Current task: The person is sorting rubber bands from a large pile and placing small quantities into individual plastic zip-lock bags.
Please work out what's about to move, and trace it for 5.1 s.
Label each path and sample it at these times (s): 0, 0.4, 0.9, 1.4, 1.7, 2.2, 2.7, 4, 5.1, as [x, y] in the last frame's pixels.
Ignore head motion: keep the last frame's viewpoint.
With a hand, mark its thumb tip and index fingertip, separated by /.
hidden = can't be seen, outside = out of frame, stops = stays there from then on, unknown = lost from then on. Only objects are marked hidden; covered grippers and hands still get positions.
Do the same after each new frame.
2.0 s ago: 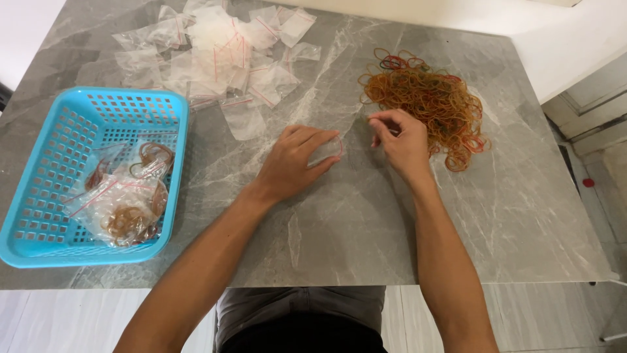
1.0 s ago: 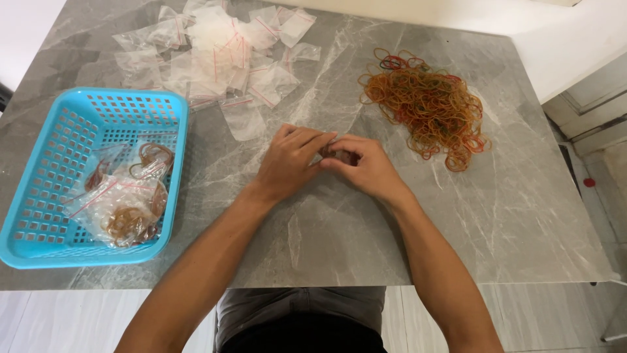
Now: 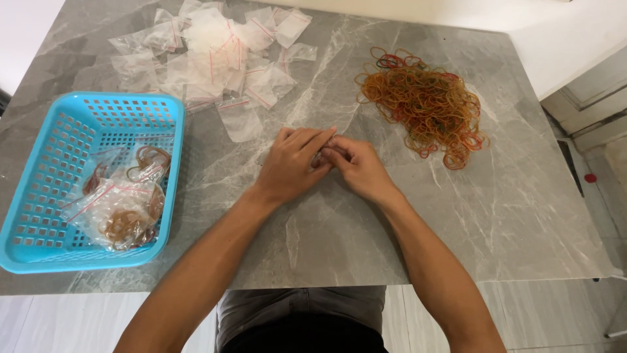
small clear zip-lock bag: [319, 157] [316, 149] [319, 147] [316, 145] [316, 145] [317, 145] [318, 144] [324, 152] [318, 156]
dark green rubber band: [321, 147] [318, 147] [309, 149] [307, 148] [308, 149] [308, 148] [309, 149] hidden hidden
thin brown rubber band: hidden hidden hidden hidden hidden [399, 114] [379, 112] hidden [324, 149]
left hand: [332, 161]/[335, 132] [330, 155]/[332, 129] [325, 150]/[327, 126] [323, 147]/[325, 125] [325, 148]/[326, 127] [325, 147]/[326, 126] [327, 149]/[327, 126] [331, 158]/[334, 137] [329, 158]/[332, 134]
right hand: [324, 150]/[317, 155] [324, 149]/[322, 142] [341, 130]/[341, 130] [394, 125]/[396, 123] [393, 126]/[398, 126] [395, 113]/[402, 104] [375, 111]/[379, 113] [325, 144]/[320, 163] [325, 151]/[324, 153]

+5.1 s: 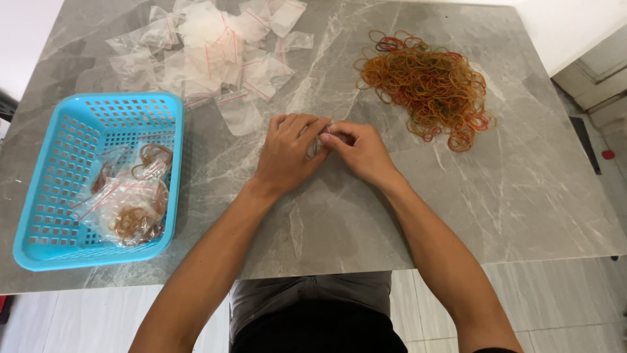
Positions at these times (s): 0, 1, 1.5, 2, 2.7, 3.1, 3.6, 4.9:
thin amber rubber band: hidden hidden [392, 98] [386, 100] [374, 111] [374, 114] [344, 123] [335, 131]
right hand: [324, 139]/[323, 140] [398, 110]/[402, 98] [390, 99]/[400, 103] [384, 106]/[388, 94] [369, 108]/[383, 114] [373, 111]/[372, 109] [346, 114]/[349, 107] [324, 138]/[334, 134]

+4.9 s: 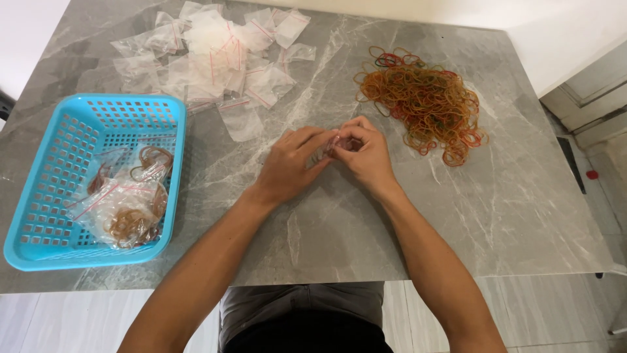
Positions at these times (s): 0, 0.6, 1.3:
right hand: [324, 147]/[334, 144] [327, 142]/[320, 160] [321, 145]/[329, 148]

